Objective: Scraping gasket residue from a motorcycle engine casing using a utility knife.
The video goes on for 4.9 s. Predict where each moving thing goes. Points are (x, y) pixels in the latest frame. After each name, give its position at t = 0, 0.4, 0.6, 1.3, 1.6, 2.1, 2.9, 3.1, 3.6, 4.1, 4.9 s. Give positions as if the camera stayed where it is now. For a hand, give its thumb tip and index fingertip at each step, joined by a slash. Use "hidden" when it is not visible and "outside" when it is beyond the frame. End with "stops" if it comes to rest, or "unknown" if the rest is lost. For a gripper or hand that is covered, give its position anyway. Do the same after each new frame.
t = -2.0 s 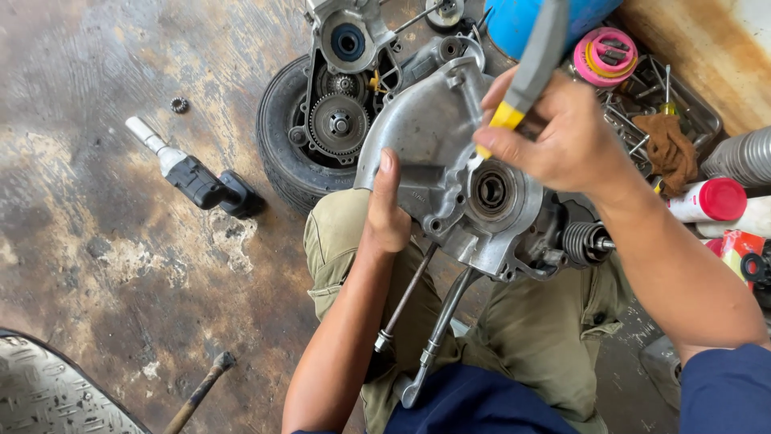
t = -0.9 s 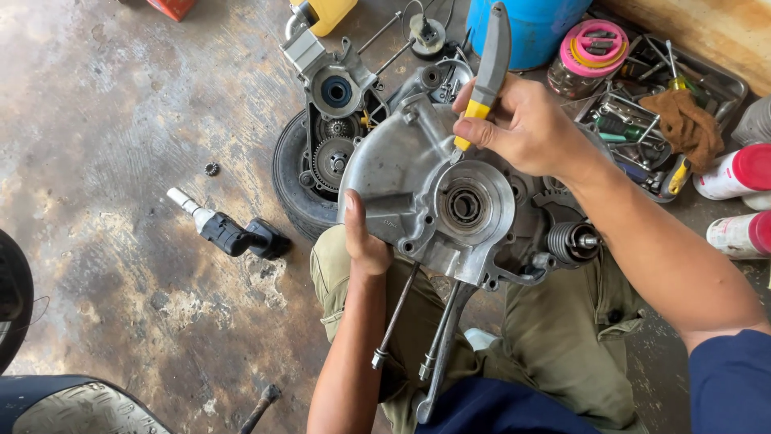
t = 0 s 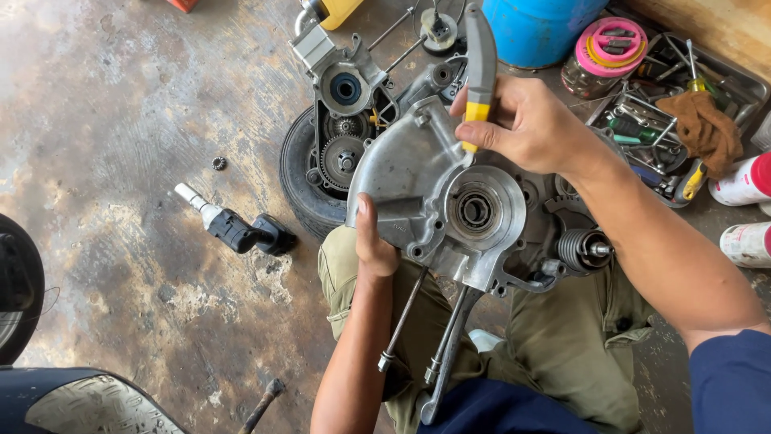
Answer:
yellow and grey utility knife: (479, 82) (553, 57) (575, 68) (523, 75) (491, 77) (476, 82) (541, 52) (588, 118) (563, 119) (552, 139) (551, 144)
left hand: (363, 201)/(395, 174) (355, 197)/(389, 167) (351, 196)/(382, 165) (359, 207)/(393, 192) (370, 208)/(400, 188) (370, 208)/(404, 203) (376, 215)/(402, 188) (376, 216)/(402, 190) (371, 206)/(398, 184) (357, 197)/(381, 180) (355, 194)/(375, 178)
right hand: (463, 138)/(455, 118) (513, 108)/(506, 81) (516, 113)/(510, 91) (492, 133)/(496, 133) (471, 129)/(476, 128) (459, 133)/(467, 134) (503, 103)/(498, 96) (527, 128)/(531, 93) (521, 123)/(536, 87) (515, 148)/(518, 112) (508, 156)/(525, 115)

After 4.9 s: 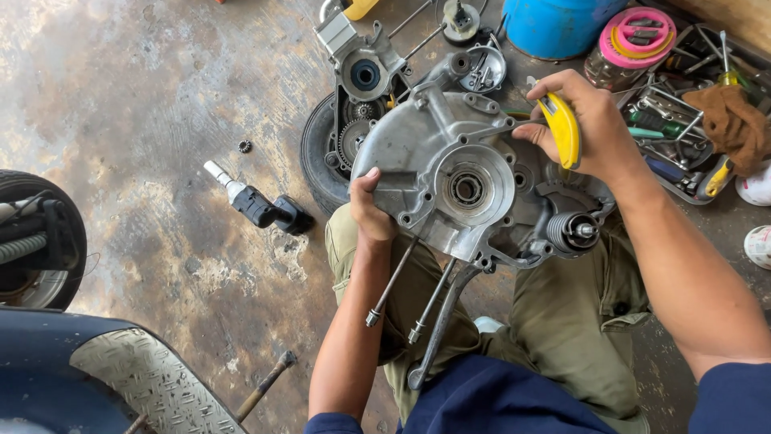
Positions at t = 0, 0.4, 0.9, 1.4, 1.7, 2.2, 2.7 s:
silver aluminium engine casing: (470, 178) (480, 190) (517, 172) (521, 157) (516, 160) (502, 146) (504, 147)
yellow and grey utility knife: (560, 127) (599, 161) (658, 190) (649, 210) (662, 210) (569, 192) (572, 193)
left hand: (366, 175)/(387, 162) (369, 178)/(391, 167) (423, 118)/(437, 114) (485, 172)/(423, 113) (482, 178)/(404, 125) (479, 189)/(405, 135) (480, 195)/(412, 136)
right hand: (517, 139)/(534, 97) (549, 159)/(578, 123) (597, 163)/(660, 144) (609, 175)/(664, 172) (605, 185)/(674, 165) (508, 176)/(552, 179) (511, 178)/(559, 177)

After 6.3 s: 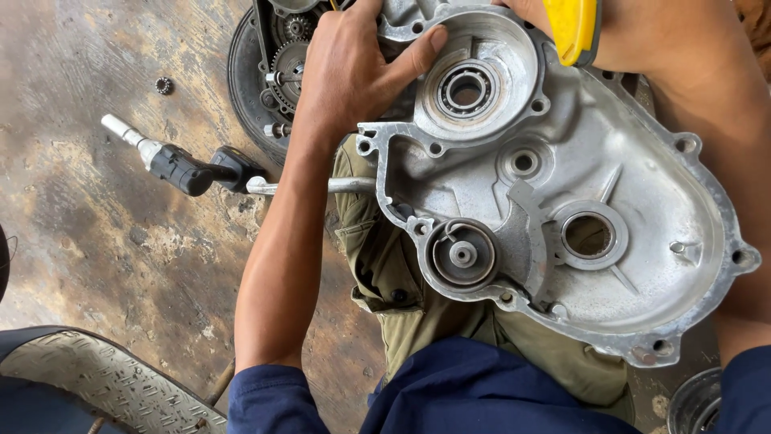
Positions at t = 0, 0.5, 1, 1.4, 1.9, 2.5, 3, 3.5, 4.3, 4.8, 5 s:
silver aluminium engine casing: (512, 139) (504, 135) (496, 123) (510, 148) (513, 173) (510, 181) (517, 176) (525, 175) (525, 162) (525, 112) (513, 94)
yellow and grey utility knife: hidden hidden hidden (676, 191) (680, 290) (653, 295) (662, 290) (663, 289) (681, 210) (671, 60) outside
left hand: (447, 34)/(403, 12) (423, 59)/(392, 5) (427, 38)/outside (472, 142)/(365, 70) (461, 182)/(365, 119) (471, 203)/(384, 152) (474, 207)/(388, 152) (477, 195)/(394, 144) (482, 159)/(392, 87) (467, 77)/outside (450, 39)/outside

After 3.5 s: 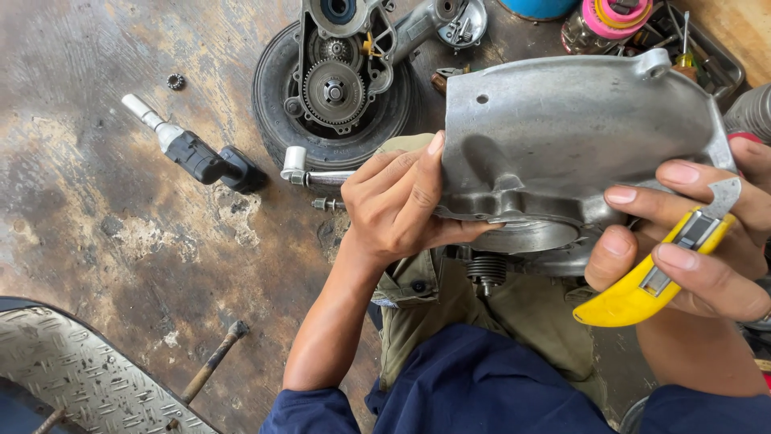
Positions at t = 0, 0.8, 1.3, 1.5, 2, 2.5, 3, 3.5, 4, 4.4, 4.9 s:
silver aluminium engine casing: (548, 175) (550, 163) (542, 131) (526, 122) (523, 128) (527, 122) (533, 125) (531, 126) (534, 126) (542, 123) (548, 123)
yellow and grey utility knife: (661, 268) (674, 201) (658, 97) (662, 64) (698, 51) (718, 66) (681, 163) (617, 180) (619, 170) (617, 181) (598, 180)
left hand: (495, 199)/(441, 138) (502, 167)/(450, 88) (486, 105)/(442, 5) (470, 76)/outside (435, 91)/outside (436, 91)/outside (453, 94)/outside (450, 99)/outside (439, 110)/outside (416, 110)/outside (435, 116)/outside
right hand: (619, 231)/(667, 250) (633, 166)/(692, 173) (603, 81)/(658, 40) (599, 48)/outside (637, 20)/(589, 17) (670, 50)/outside (622, 133)/(656, 105) (566, 142)/(595, 123) (568, 138)/(599, 119) (572, 149)/(609, 129) (557, 150)/(593, 137)

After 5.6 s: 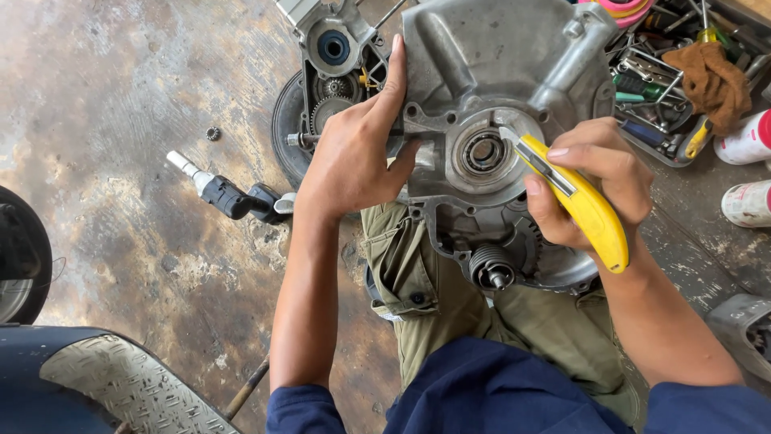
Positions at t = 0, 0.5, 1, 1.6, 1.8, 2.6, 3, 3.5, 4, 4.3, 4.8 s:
yellow and grey utility knife: (575, 198) (543, 211) (535, 210) (535, 203) (535, 199) (531, 197) (533, 198) (533, 191) (531, 189) (541, 188) (554, 197)
left hand: (403, 146)/(392, 42) (398, 148)/(401, 48) (344, 119)/(343, 86) (299, 146)/(301, 132) (296, 142)/(311, 128) (298, 144)/(310, 137) (296, 144)/(298, 120) (304, 145)/(296, 121) (303, 143)/(301, 129) (307, 149)/(299, 128) (470, 139)/(378, 51)
right hand: (531, 171)/(557, 158) (505, 197)/(512, 186) (501, 193)/(505, 186) (500, 183)/(501, 174) (500, 180)/(501, 169) (498, 180)/(497, 169) (501, 177)/(501, 165) (499, 175)/(500, 162) (500, 174)/(501, 161) (506, 173)/(510, 155) (532, 179)/(539, 158)

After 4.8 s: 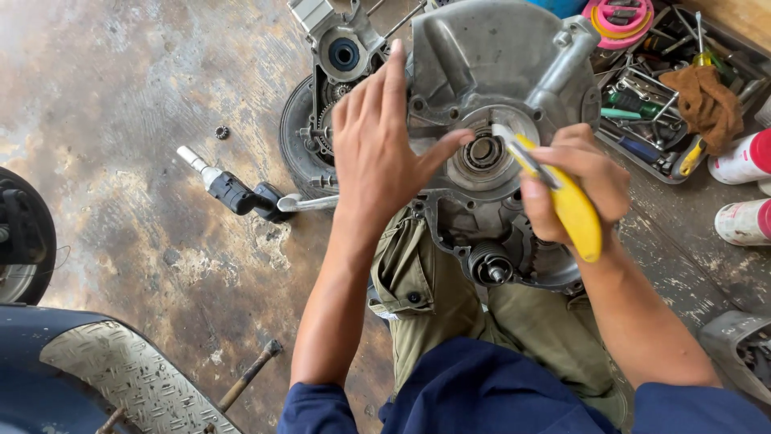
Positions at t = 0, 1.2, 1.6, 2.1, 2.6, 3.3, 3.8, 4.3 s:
silver aluminium engine casing: (498, 141) (499, 170) (504, 182) (522, 205) stops
yellow and grey utility knife: (559, 193) (648, 144) (684, 132) (696, 136) (686, 144) (607, 104) (589, 109) (606, 120)
left hand: (479, 135)/(392, 47) (439, 126)/(413, 39) (447, 125)/(429, 52) (459, 139)/(470, 80) (463, 141)/(476, 92) (475, 123)/(472, 112) (471, 122)/(468, 112) (480, 140)/(473, 108)
right hand: (538, 174)/(546, 153) (639, 115)/(578, 109) (692, 123)/(685, 67) (709, 119)/(699, 77) (682, 121)/(684, 87) (551, 107)/(550, 69) (541, 113)/(541, 83) (553, 117)/(554, 81)

